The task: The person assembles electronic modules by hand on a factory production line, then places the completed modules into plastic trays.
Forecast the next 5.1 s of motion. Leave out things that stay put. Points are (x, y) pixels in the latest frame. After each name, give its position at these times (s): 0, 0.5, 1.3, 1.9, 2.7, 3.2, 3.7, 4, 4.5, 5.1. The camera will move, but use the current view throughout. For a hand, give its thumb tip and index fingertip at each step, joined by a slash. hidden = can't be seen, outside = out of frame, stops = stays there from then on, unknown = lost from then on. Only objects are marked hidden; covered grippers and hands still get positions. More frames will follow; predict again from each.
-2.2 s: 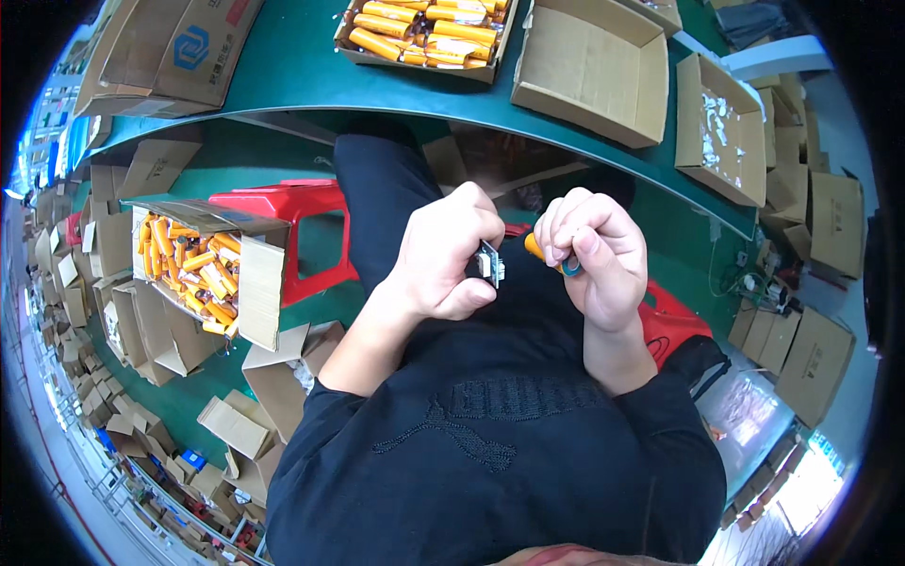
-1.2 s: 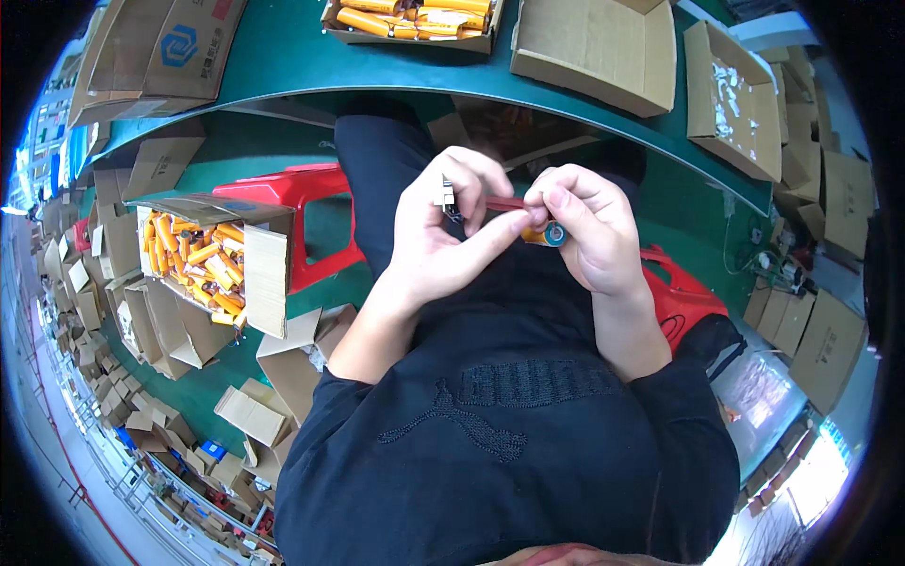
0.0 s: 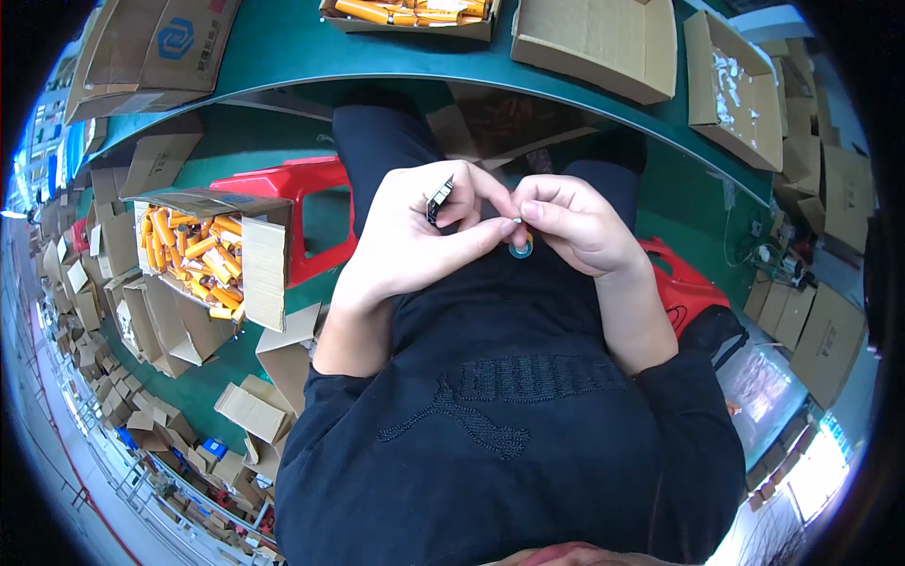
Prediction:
small black circuit board: (440, 200) (445, 200) (500, 229) (503, 245) (496, 240) (492, 232) (492, 228) (492, 235) (496, 260) (503, 260)
orange battery with wire lead: (520, 245) (538, 211) (548, 200) (548, 209) (547, 204) hidden hidden hidden hidden (550, 246)
left hand: (505, 227)/(451, 229) (487, 204)/(460, 228) (492, 211)/(504, 232) (493, 222)/(494, 243) (495, 234)/(488, 261) (491, 219)/(482, 261) (490, 212)/(479, 268) (488, 218)/(473, 271) (500, 240)/(473, 283) (508, 235)/(497, 272)
right hand: (522, 208)/(509, 219) (535, 210)/(533, 207) (536, 235)/(534, 229) (535, 252)/(533, 244) (524, 238)/(527, 230) (515, 235)/(517, 214) (523, 226)/(527, 224) (518, 233)/(521, 223) (515, 267)/(516, 244) (508, 301)/(501, 222)

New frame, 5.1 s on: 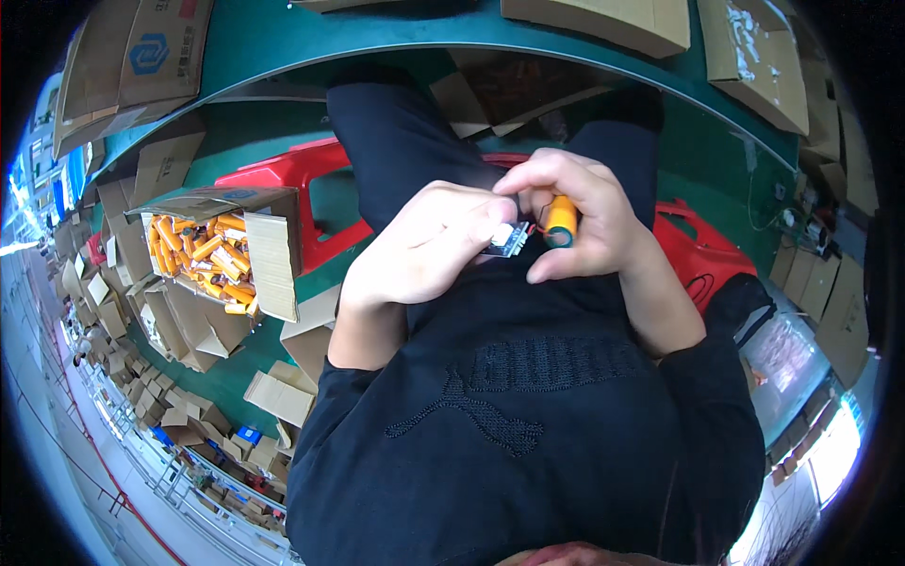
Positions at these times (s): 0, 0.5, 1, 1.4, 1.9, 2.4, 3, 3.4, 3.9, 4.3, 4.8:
small black circuit board: (509, 239) (516, 196) (501, 185) (496, 168) (369, 131) (393, 141) (430, 163) (424, 151) (435, 154) (439, 134) (403, 144)
orange battery with wire lead: (561, 221) (582, 183) (572, 184) (573, 196) (568, 143) hidden hidden hidden hidden hidden hidden
left hand: (512, 212)/(504, 252) (506, 168)/(507, 206) (489, 160)/(492, 203) (491, 145)/(498, 195) (367, 108)/(384, 152) (366, 122)/(408, 151) (411, 154)/(458, 185) (407, 149)/(453, 182) (418, 148)/(458, 181) (428, 116)/(455, 159) (456, 136)/(442, 156)
right hand: (517, 285)/(505, 197) (548, 182)/(554, 178) (539, 184)/(537, 178) (531, 197)/(530, 187) (580, 101)/(565, 104) (530, 98)/(518, 97) outside outside outside outside outside

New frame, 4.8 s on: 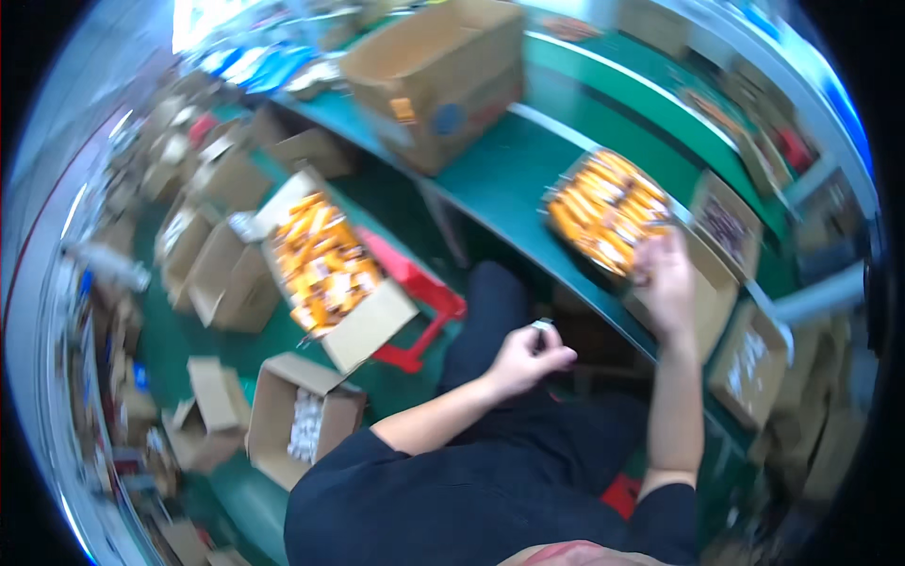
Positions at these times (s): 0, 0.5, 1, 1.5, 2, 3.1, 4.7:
small black circuit board: (540, 337) (561, 345) (546, 357) (540, 352) (550, 350) (579, 388) (585, 379)
orange battery with wire lead: (655, 235) (607, 381) (586, 391) hidden hidden hidden hidden
left hand: (568, 353)/(553, 357) (579, 369)/(590, 358) (571, 367)/(580, 360) (569, 374)/(581, 359) (550, 326)/(577, 359) (586, 366)/(590, 404) (578, 379)/(593, 362)
right hand: (655, 245)/(647, 231) (595, 380)/(610, 365) (568, 390)/(568, 382) (587, 367)/(578, 368) (632, 386)/(633, 383) (615, 383)/(619, 385) (607, 384)/(610, 386)

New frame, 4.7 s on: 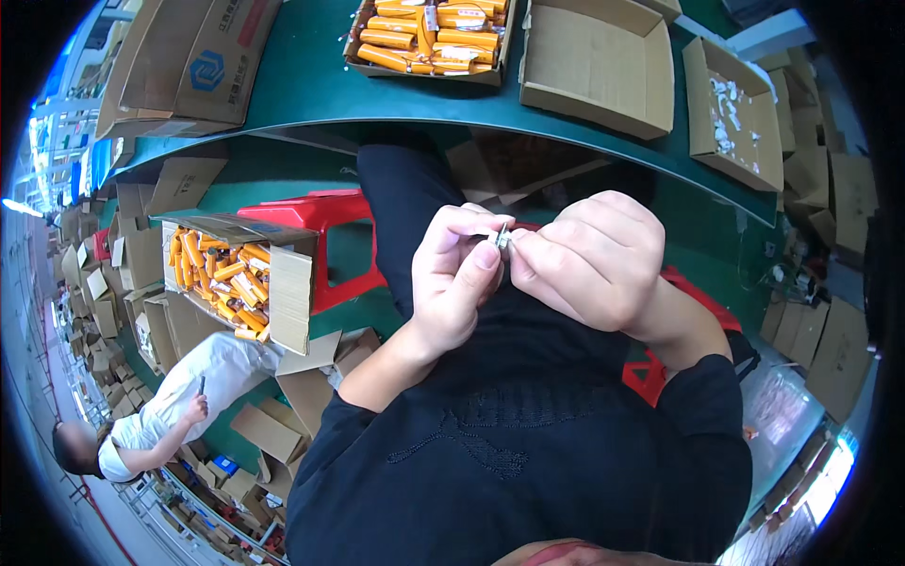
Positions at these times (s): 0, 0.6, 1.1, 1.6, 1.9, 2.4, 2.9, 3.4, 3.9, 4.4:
small black circuit board: (499, 243) (508, 244) (494, 253) (483, 246) (481, 241) (473, 235) (373, 210) (422, 14) (295, 18) (468, 175)
orange battery with wire lead: (424, 31) (424, 31) (424, 31) (424, 31) (424, 31) (424, 31) (424, 31) (395, 23) (360, 15) (538, 163)
left hand: (490, 249)/(497, 215) (501, 261)/(506, 229) (529, 267)/(519, 222) (516, 259)/(506, 216) (506, 256)/(500, 218) (485, 242)/(486, 209) (376, 191)/(373, 170) (431, 30)/(406, 22) (337, 7)/(336, 13) (501, 162)/(493, 162)
right hand: (532, 237)/(534, 242) (537, 242)/(537, 241) (533, 245)/(534, 235) (526, 240)/(525, 233) (521, 238)/(522, 231) (517, 242)/(518, 239) (561, 151)/(558, 145) (571, 199)/(568, 187) (574, 216)/(573, 199) (527, 179)/(526, 141)

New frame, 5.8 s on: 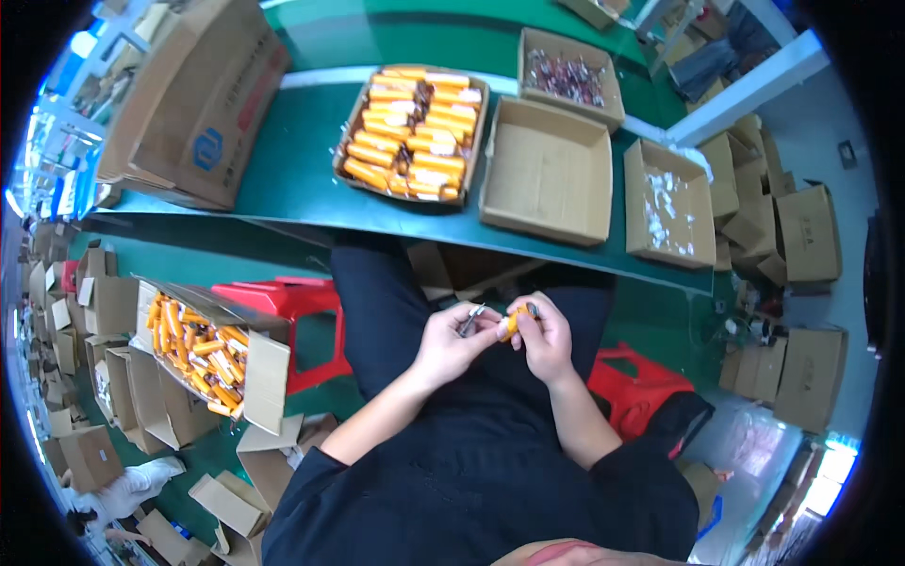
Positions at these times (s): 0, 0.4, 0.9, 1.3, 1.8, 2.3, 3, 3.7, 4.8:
small black circuit board: (471, 320) (464, 310) (475, 306) (475, 300) (470, 294) (475, 289) (489, 286) (441, 289) (459, 287)
orange battery with wire lead: (515, 320) (489, 309) (487, 319) (486, 306) (495, 299) (490, 296) (500, 292) (515, 320) (526, 311)
left hand: (505, 335)/(504, 319) (477, 315)/(479, 306) (477, 313)/(473, 308) (472, 307)/(465, 300) (482, 300)/(479, 295) (474, 299)/(473, 294) (494, 300)/(493, 303) (469, 306)/(466, 281) (479, 298)/(484, 301)
right hand: (519, 318)/(511, 316) (495, 298)/(488, 298) (496, 302)/(487, 304) (498, 281)/(484, 289) (510, 276)/(496, 282) (498, 277)/(488, 286) (503, 292)/(501, 288) (512, 309)/(505, 290) (501, 307)/(504, 298)

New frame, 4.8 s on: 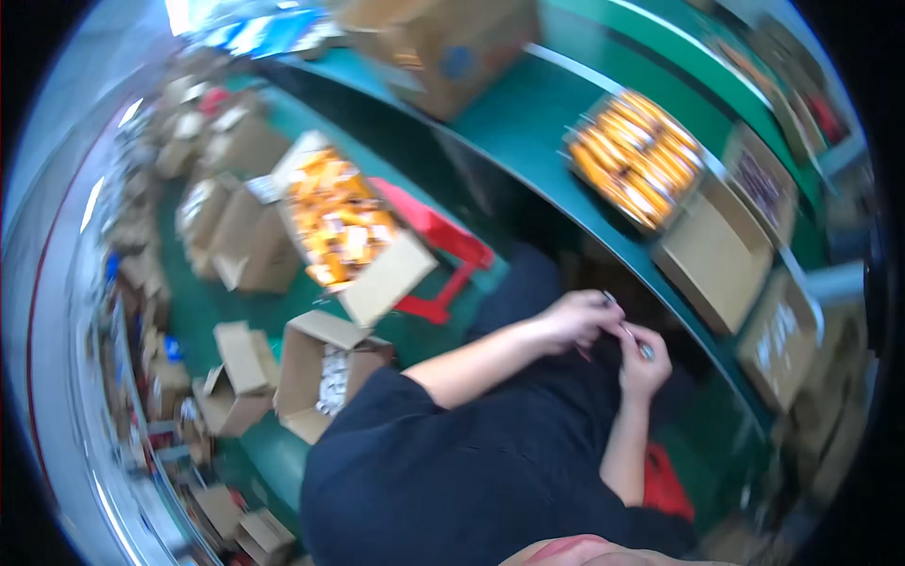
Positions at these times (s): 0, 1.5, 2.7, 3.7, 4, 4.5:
small black circuit board: (605, 300) (590, 295) (589, 317) (592, 318) (592, 335) (592, 331)
orange battery with wire lead: (645, 351) (690, 362) (639, 345) (635, 339) (630, 358) (625, 363)
left hand: (616, 318)/(617, 323) (606, 313)/(617, 302) (603, 335)/(619, 333) (611, 338)/(621, 321) (595, 341)/(608, 332) (604, 350)/(610, 337)
right hand: (625, 337)/(631, 332) (670, 350)/(689, 332) (607, 337)/(627, 328) (623, 337)/(623, 322) (609, 347)/(612, 340) (611, 346)/(613, 342)

